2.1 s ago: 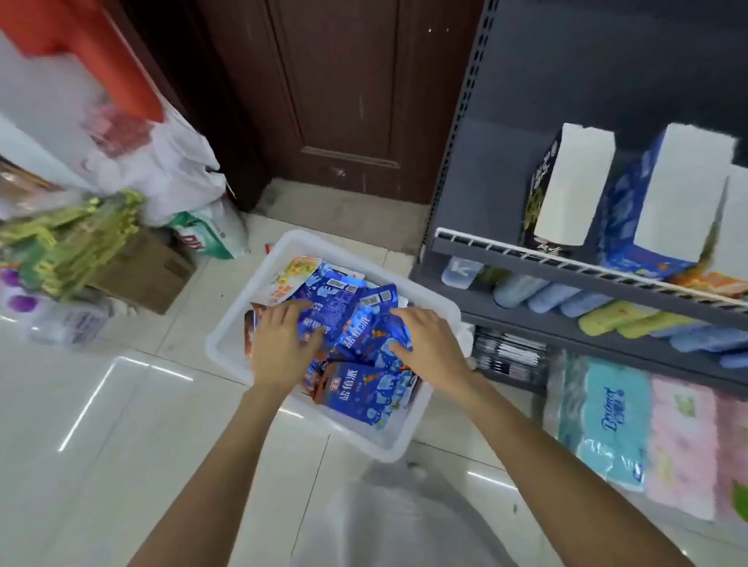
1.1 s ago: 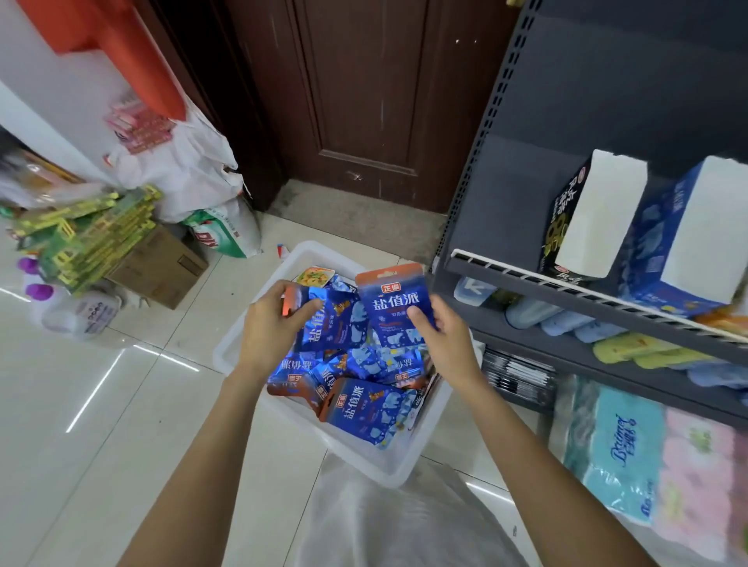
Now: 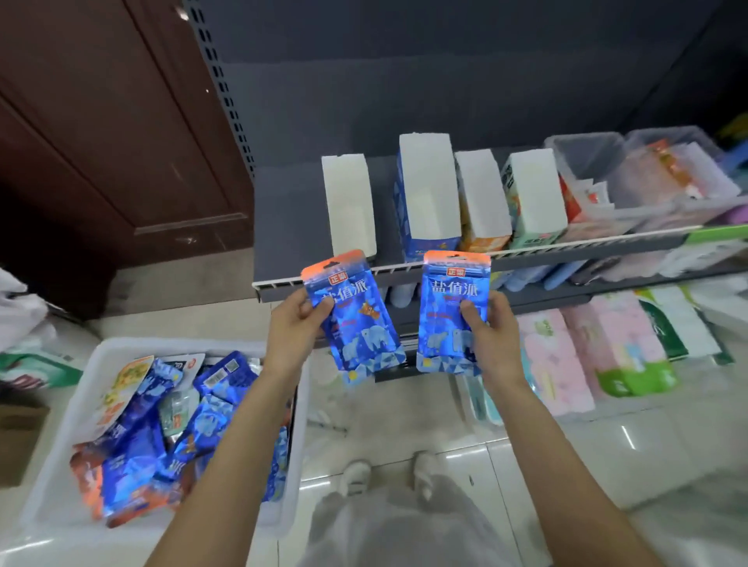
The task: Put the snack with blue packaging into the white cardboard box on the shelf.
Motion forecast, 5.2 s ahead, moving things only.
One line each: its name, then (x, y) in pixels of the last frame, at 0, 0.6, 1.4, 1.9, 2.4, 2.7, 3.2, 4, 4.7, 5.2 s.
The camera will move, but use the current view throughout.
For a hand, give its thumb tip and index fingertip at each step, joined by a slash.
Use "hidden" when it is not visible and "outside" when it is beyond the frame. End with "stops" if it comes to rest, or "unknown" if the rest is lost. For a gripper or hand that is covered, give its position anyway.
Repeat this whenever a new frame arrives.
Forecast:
blue snack pouch: (354, 318) (395, 259) (408, 163) (437, 215) (428, 218) (432, 222) (436, 231) stops
blue snack pouch: (453, 312) (539, 265) (528, 190) (560, 196) (526, 143) (496, 121) (438, 184) (440, 216) hidden hidden
left hand: (330, 300)/(335, 292) (383, 245)/(383, 234) (391, 154)/(388, 142) (433, 201)/(418, 195) (415, 208)/(407, 201) (419, 209)/(416, 206) (419, 225)/(417, 211) (410, 226)/(405, 218) (215, 466)/(208, 450) (191, 459)/(166, 435)
right hand: (464, 301)/(466, 299) (544, 256)/(542, 261) (545, 188)/(544, 181) (574, 197)/(572, 193) (546, 149)/(552, 137) (512, 126)/(517, 112) (448, 173)/(442, 170) (480, 218)/(455, 206) (313, 383)/(296, 383) (234, 425)/(227, 393)

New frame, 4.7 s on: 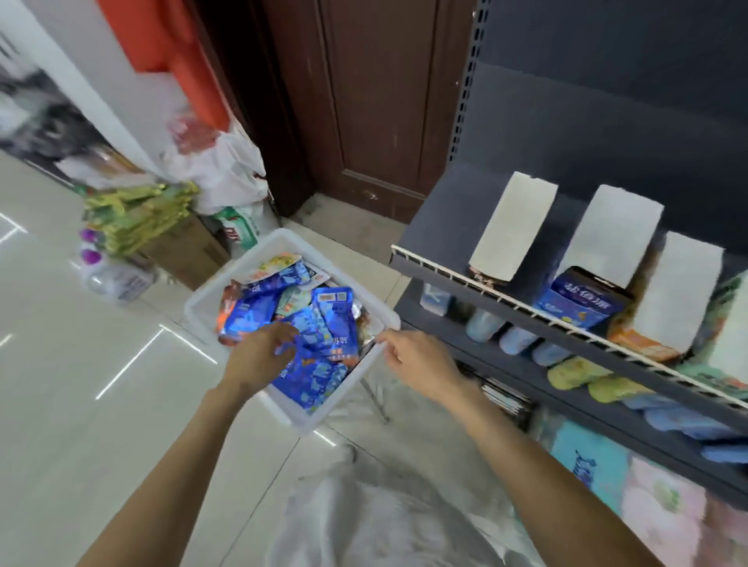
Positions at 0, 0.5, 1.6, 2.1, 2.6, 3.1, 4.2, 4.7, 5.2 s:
blue snack pouch: (249, 316) (246, 313) (282, 308) (284, 263) (463, 311) (690, 182) (598, 288) (595, 287) hidden
blue snack pouch: (309, 327) (299, 320) (327, 337) (344, 328) (556, 399) outside outside (611, 264) (623, 280)
left hand: (292, 349)/(295, 337) (282, 337)/(279, 310) (274, 301)/(278, 289) (284, 252)/(287, 247) (480, 296)/(507, 285) (686, 141)/(711, 125) (585, 276)/(594, 278) (592, 292)/(600, 280) (608, 258)/(601, 264)
right hand: (389, 344)/(377, 336) (319, 336)/(329, 311) (348, 342)/(365, 337) (378, 337)/(381, 330) (583, 401)/(620, 390) outside outside (630, 262)/(625, 262) (667, 290)/(644, 263)

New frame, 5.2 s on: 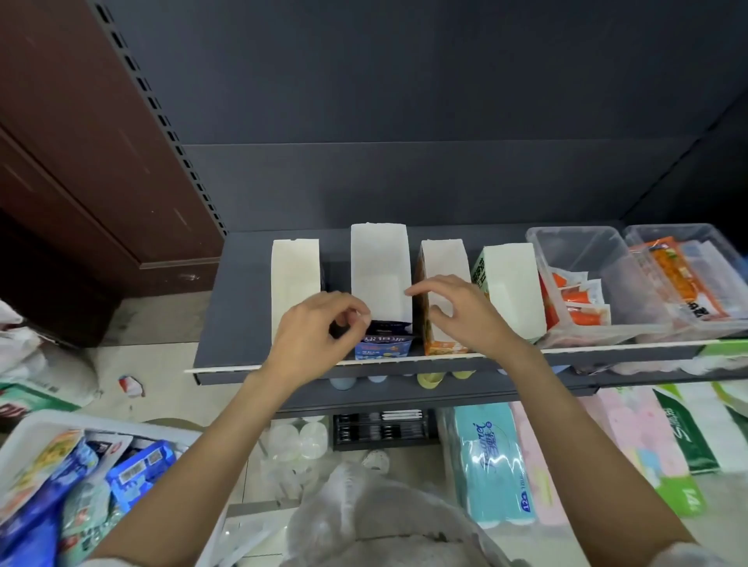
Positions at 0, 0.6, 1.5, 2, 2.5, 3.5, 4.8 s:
blue snack pouch: (29, 545) (29, 545) outside (61, 548) (1, 531) (328, 440) (388, 323)
blue snack pouch: (141, 474) (141, 474) (147, 498) (141, 498) (122, 515) (494, 487) (386, 262)
left hand: (364, 315)/(368, 316) outside outside/(34, 545) outside outside (305, 406)/(319, 400) (368, 311)/(371, 315)
right hand: (432, 306)/(405, 291) (298, 546)/(284, 539) outside/(143, 483) (128, 550)/(139, 518) (129, 522)/(123, 529) (524, 489)/(526, 447) (407, 246)/(406, 237)

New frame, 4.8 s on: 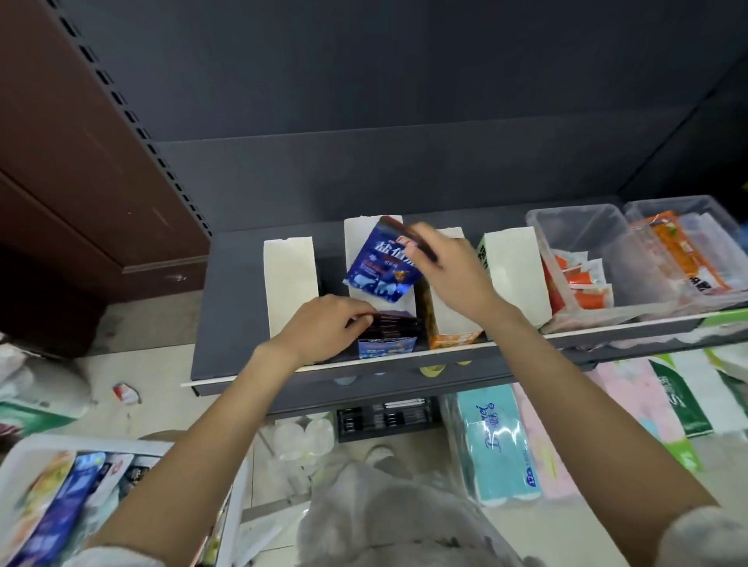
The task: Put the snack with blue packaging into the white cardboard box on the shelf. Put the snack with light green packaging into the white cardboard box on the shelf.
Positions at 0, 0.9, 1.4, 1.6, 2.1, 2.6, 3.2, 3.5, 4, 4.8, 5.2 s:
blue snack pouch: (387, 260) (380, 302) (381, 317) hidden hidden hidden hidden hidden hidden hidden hidden
light green snack packet: (91, 536) (91, 536) (91, 536) (91, 536) (91, 536) (89, 541) (100, 535) (105, 533) (44, 533) (291, 429) (405, 408)
light green snack packet: (150, 524) (150, 524) (150, 524) (150, 524) (150, 524) (156, 529) (170, 496) (183, 497) (194, 464) (388, 370) (527, 349)
left hand: (370, 312)/(374, 314) (361, 316)/(375, 312) (304, 330)/(313, 334) (245, 417)/(252, 422) outside outside/(86, 516) (63, 542)/(80, 534) outside/(107, 544) (7, 513)/(45, 500) (284, 428)/(271, 395) (394, 398)/(387, 373)
right hand: (408, 242)/(406, 232) (388, 285)/(378, 284) (408, 291)/(387, 282) (345, 372)/(328, 365) (186, 540)/(169, 517) outside/(122, 506) (150, 521)/(139, 504) (160, 486)/(163, 491) (182, 464)/(175, 442) (403, 347)/(409, 346) (546, 325)/(550, 321)

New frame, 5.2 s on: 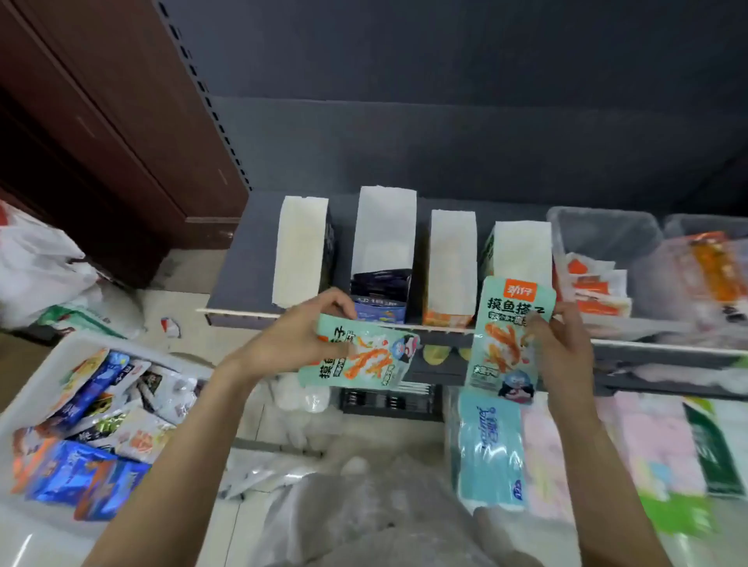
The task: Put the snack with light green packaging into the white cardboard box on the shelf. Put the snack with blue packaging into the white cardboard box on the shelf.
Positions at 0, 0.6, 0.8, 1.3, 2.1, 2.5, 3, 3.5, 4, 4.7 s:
light green snack packet: (360, 354) (429, 321) (434, 303) (485, 231) (517, 308) (523, 305) (518, 309) (513, 312) stops
light green snack packet: (510, 338) (557, 261) (539, 272) (514, 322) (520, 318) (526, 316) hidden hidden hidden hidden
blue snack pouch: (67, 471) (67, 471) (67, 471) (67, 471) (67, 471) (67, 471) (67, 471) (67, 471) (67, 471) (108, 470)
blue snack pouch: (115, 489) (115, 489) (115, 489) (115, 489) (115, 489) (115, 489) (115, 489) (115, 489) (115, 489) (123, 505)
left hand: (357, 348)/(354, 323) (432, 305)/(433, 299) (436, 283)/(436, 279) (489, 213)/(474, 209) (535, 288)/(538, 300) (527, 271)/(535, 283) (509, 272)/(515, 276) (391, 296)/(404, 289) (100, 486)/(81, 461) (57, 474)/(25, 457)
right hand: (528, 314)/(530, 309) (590, 259)/(596, 256) (566, 267)/(573, 259) (545, 322)/(545, 316) (550, 316)/(554, 305) (577, 313)/(578, 291) (571, 312)/(556, 280) (444, 326)/(434, 315) (172, 440)/(162, 423) (112, 485)/(119, 471)

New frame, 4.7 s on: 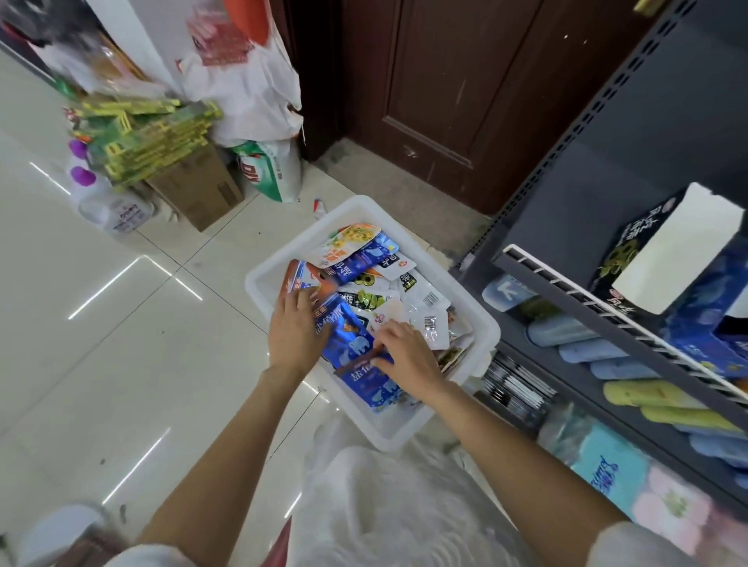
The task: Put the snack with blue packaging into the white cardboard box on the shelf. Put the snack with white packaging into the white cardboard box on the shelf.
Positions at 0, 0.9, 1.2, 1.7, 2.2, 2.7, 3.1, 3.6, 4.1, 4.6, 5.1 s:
blue snack pouch: (340, 333) (479, 323) (662, 401) outside outside outside outside hidden hidden hidden hidden
blue snack pouch: (376, 380) (588, 365) outside outside outside outside outside outside outside hidden hidden
left hand: (331, 321)/(311, 290) (477, 286)/(485, 287) (657, 355)/(676, 363) outside outside outside outside outside (425, 412)/(434, 407) (331, 331)/(333, 293) (341, 321)/(341, 291)
right hand: (370, 357)/(375, 347) (612, 353)/(601, 350) outside outside outside outside outside outside (525, 413)/(511, 403) (393, 344)/(401, 309) (359, 307)/(368, 287)

